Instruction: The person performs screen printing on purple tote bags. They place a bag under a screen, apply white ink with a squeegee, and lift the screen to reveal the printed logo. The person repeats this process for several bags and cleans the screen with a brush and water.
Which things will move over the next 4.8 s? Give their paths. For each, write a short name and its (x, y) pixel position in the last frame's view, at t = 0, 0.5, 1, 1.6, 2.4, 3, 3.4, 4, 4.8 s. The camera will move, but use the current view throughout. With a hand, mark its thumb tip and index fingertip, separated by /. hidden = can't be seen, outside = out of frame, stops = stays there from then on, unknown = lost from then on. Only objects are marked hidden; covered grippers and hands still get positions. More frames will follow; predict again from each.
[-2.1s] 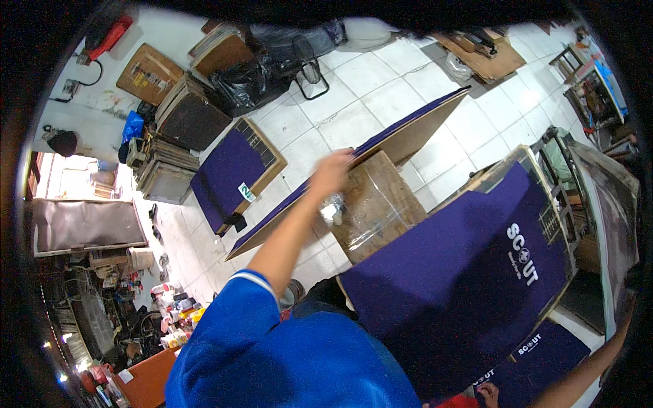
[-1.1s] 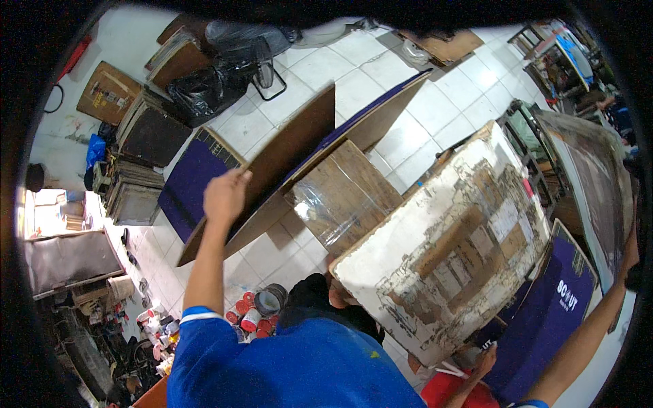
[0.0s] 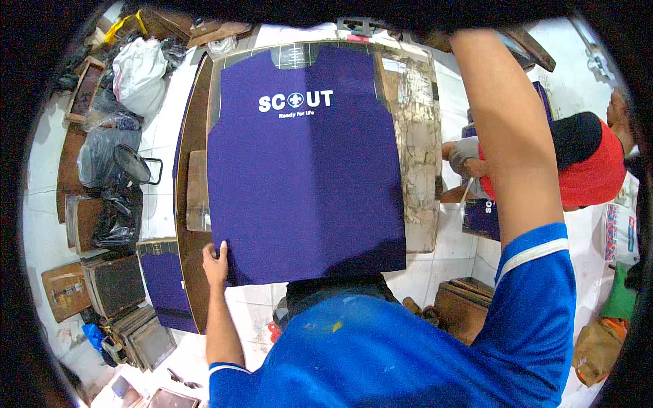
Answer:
purple SCOUT fabric on board: (304, 173) (332, 167) (342, 163) (339, 156) (329, 151) stops
hinged screen printing frame: (515, 43) (521, 23) (523, 19) outside (364, 76) (360, 86) (362, 89) (363, 89) (361, 84)
wooden squeegee: hidden hidden hidden hidden (358, 105) (357, 94) (356, 68) (359, 119) (353, 60)
left hand: (223, 241)/(208, 245) (242, 228)/(230, 236) (263, 244)/(240, 232) (268, 238)/(244, 225) (304, 137)/(308, 140) (308, 153)/(291, 135) (316, 158)/(298, 137) (310, 163)/(299, 142) (307, 158)/(277, 112)

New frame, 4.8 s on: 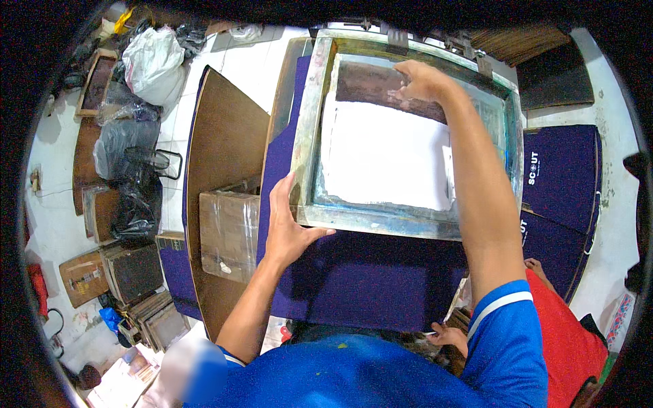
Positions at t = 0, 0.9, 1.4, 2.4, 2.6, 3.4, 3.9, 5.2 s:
purple SCOUT fabric on board: hidden (167, 229) (187, 187) (153, 174) (118, 232) (250, 212) (259, 219) (373, 206)
hinged screen printing frame: (408, 138) outside outside outside outside outside hidden hidden
left hand: (329, 230)/(292, 172) (215, 132)/(202, 103) (196, 196)/(196, 196) (154, 189)/(157, 191) (122, 279)/(121, 272) (232, 305)/(232, 308) (190, 310)/(194, 316) (286, 282)/(260, 270)

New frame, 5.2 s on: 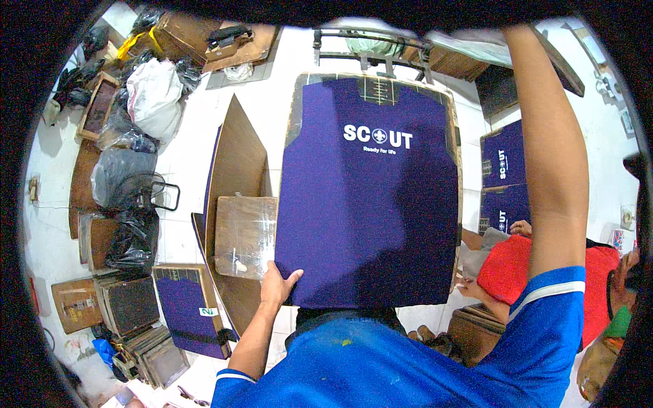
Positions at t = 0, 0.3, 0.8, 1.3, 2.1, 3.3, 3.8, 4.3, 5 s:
purple SCOUT fabric on board: (369, 199) (370, 196) (360, 212) stops
purple SCOUT fabric on board: (219, 286) (219, 286) (219, 286) (219, 286) (219, 286) (219, 286) (219, 286) (215, 267) (225, 269)
hinged screen printing frame: (495, 46) (450, 24) (395, 126) (391, 131) (392, 137) (392, 129) (414, 69) (432, 16) (420, 12)
wooden squeegee: hidden hidden (397, 155) (386, 122) (388, 170) (393, 165) hidden hidden hidden
left hand: (301, 272)/(275, 266) (298, 263)/(273, 259) (342, 187)/(347, 187) (330, 203)/(315, 190) (344, 211)/(330, 189) (346, 208)/(307, 159) (350, 141)/(295, 80) (221, 292)/(222, 293) (221, 365)/(223, 355)
right hand: outside outside (383, 160)/(394, 149) (386, 126)/(380, 123) (390, 172)/(381, 163) (398, 167)/(387, 153) unknown

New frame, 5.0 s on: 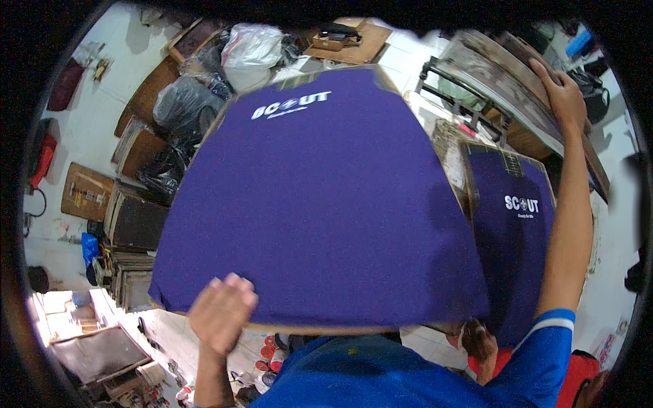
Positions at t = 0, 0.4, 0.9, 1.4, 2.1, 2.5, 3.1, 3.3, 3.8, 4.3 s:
purple SCOUT fabric on board: (316, 204) (413, 238) (422, 228) (423, 226) (421, 221) (434, 212) stops
hinged screen printing frame: (520, 87) (549, 127) (598, 184) (600, 174) (561, 124) (535, 102) (457, 178) (457, 177) (458, 176) (459, 181)
wooden squeegee: hidden hidden hidden hidden hidden hidden (452, 189) (460, 158) (460, 158) (444, 209)
left hand: (244, 298)/(255, 287) (365, 321)/(387, 316) (329, 262)/(311, 245) (322, 271)/(305, 250) (328, 273)/(306, 254) (369, 227)/(357, 201) (389, 214)/(388, 222) (384, 215)/(375, 208) (403, 218)/(392, 192) (392, 220)/(392, 201)
right hand: (535, 65)/(550, 77) (534, 73)/(553, 95) (526, 57)/(545, 72) (527, 45)/(548, 73) (532, 41)/(557, 73) (530, 68)/(551, 85) (454, 188)/(449, 182) (460, 162)/(457, 156) (458, 163)/(455, 157) (443, 213)/(441, 199)

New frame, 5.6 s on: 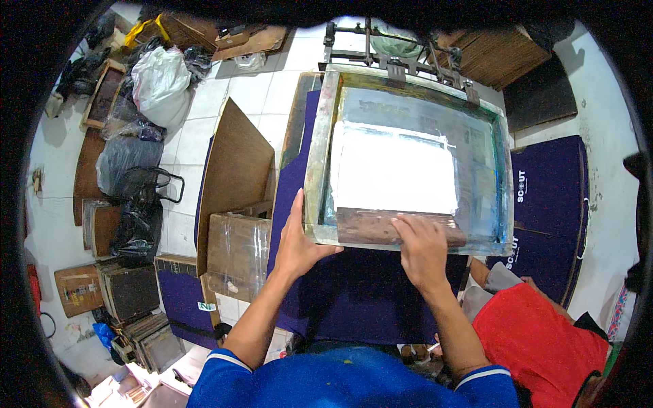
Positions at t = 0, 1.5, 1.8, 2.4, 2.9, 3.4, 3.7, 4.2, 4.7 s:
purple SCOUT fabric on board: (235, 178) (268, 243) (320, 232) (309, 230) (364, 236) (372, 230) (371, 227) (373, 224) (358, 258)
hinged screen printing frame: (410, 161) (533, 57) (610, 166) (613, 188) (621, 182) (629, 174) (625, 154) (520, 52) (422, 166)
wooden squeegee: (401, 228) hidden hidden hidden hidden hidden hidden hidden (412, 213)
left hand: (340, 247)/(298, 188) (237, 350)/(243, 345) (306, 339)/(318, 327) (220, 311)/(213, 314) (262, 295)/(251, 299) (286, 312)/(263, 298) (286, 310)/(264, 297) (287, 296)/(265, 282) (336, 235)/(338, 227)
right hand: (409, 234)/(401, 213) outside outside/(527, 19) outside/(520, 22) outside/(524, 4) unknown

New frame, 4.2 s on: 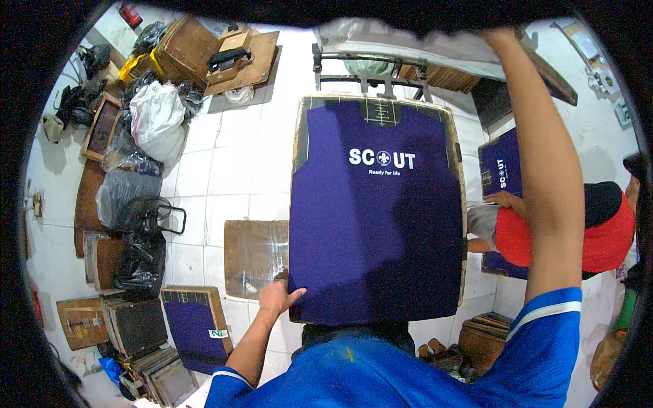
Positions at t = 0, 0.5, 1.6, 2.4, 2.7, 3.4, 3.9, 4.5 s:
purple SCOUT fabric on board: (375, 216) (370, 236) stops
hinged screen printing frame: (454, 46) (409, 145) (392, 151) (391, 148) hidden hidden hidden hidden
wooden squeegee: hidden (408, 180) (391, 134) (383, 151) (366, 155) (356, 159) stops
left hand: (309, 288)/(284, 281) (351, 207)/(351, 205) (356, 225)/(318, 199) (358, 229)/(319, 199) unknown
right hand: outside/(467, 11) (387, 185)/(408, 174) (394, 138)/(392, 126) (390, 152)/(381, 153) (375, 156)/(368, 158) (364, 161)/(358, 161) stops

